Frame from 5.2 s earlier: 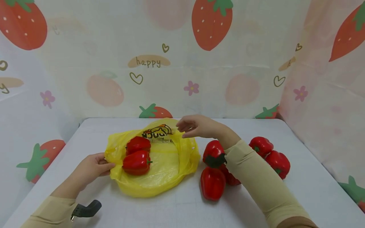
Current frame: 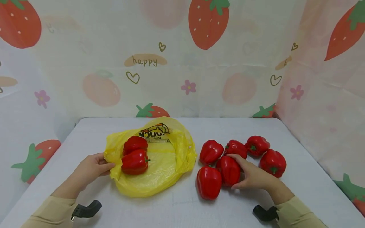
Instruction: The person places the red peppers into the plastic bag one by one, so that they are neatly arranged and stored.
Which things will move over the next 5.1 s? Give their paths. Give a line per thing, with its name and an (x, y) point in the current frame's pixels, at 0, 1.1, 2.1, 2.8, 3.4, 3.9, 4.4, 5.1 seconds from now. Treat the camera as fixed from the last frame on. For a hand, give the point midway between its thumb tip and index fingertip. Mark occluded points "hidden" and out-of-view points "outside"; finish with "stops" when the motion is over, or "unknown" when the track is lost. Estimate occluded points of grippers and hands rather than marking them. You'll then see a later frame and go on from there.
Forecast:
red bell pepper: (229, 171) (232, 164) (204, 135) (175, 130) (158, 134) (154, 139) (155, 140) (149, 142)
right hand: (223, 166) (230, 162) (203, 133) (176, 129) (159, 132) (155, 136) (155, 137) (150, 138)

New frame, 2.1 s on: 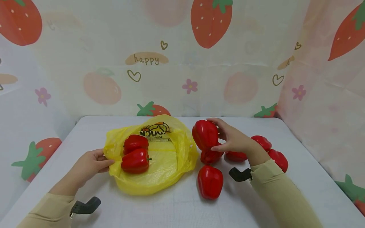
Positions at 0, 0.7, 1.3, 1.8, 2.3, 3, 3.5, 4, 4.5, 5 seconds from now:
red bell pepper: (205, 135) (176, 129) (159, 133) (155, 138) (156, 139) (150, 141) (149, 144) (150, 146) (153, 148) (153, 148)
right hand: (205, 133) (178, 128) (160, 131) (156, 135) (156, 136) (151, 137) (150, 140) (150, 139) (152, 137) (158, 132)

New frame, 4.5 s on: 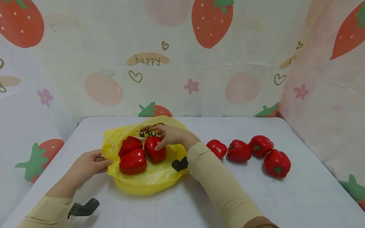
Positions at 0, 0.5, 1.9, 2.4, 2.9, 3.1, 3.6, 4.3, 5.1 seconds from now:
red bell pepper: (207, 183) (207, 183) (207, 183) (207, 183) (207, 183) (207, 183) (207, 183) (216, 178) (216, 178)
right hand: (153, 137) (160, 132) (198, 135) (206, 143) (212, 155) (213, 158) (213, 164) (214, 171) (213, 171)

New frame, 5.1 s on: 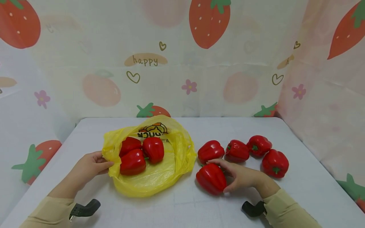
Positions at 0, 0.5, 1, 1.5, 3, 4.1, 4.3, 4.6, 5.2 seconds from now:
red bell pepper: (212, 179) (211, 178) (211, 176) (212, 167) (179, 138) (169, 137) (171, 137) (172, 137) (170, 140)
right hand: (211, 171) (211, 171) (211, 169) (213, 162) (180, 136) (171, 136) (172, 135) (173, 136) (171, 138)

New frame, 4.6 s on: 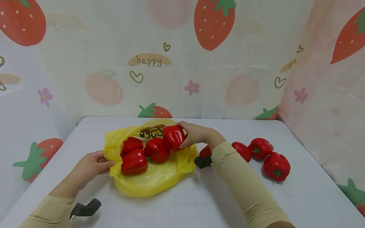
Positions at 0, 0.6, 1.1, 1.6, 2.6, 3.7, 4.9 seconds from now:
red bell pepper: (174, 137) (173, 140) (171, 142) (168, 144) stops
right hand: (175, 136) (173, 139) (172, 140) (168, 140) (169, 141) (182, 133) (209, 142)

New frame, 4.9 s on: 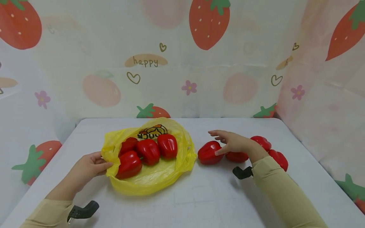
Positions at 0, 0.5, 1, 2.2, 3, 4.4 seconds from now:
red bell pepper: (210, 153) (210, 153) (209, 155) (209, 154) (193, 141) (154, 161)
right hand: (206, 141) (208, 147) (208, 150) (209, 150) (196, 138) (159, 154)

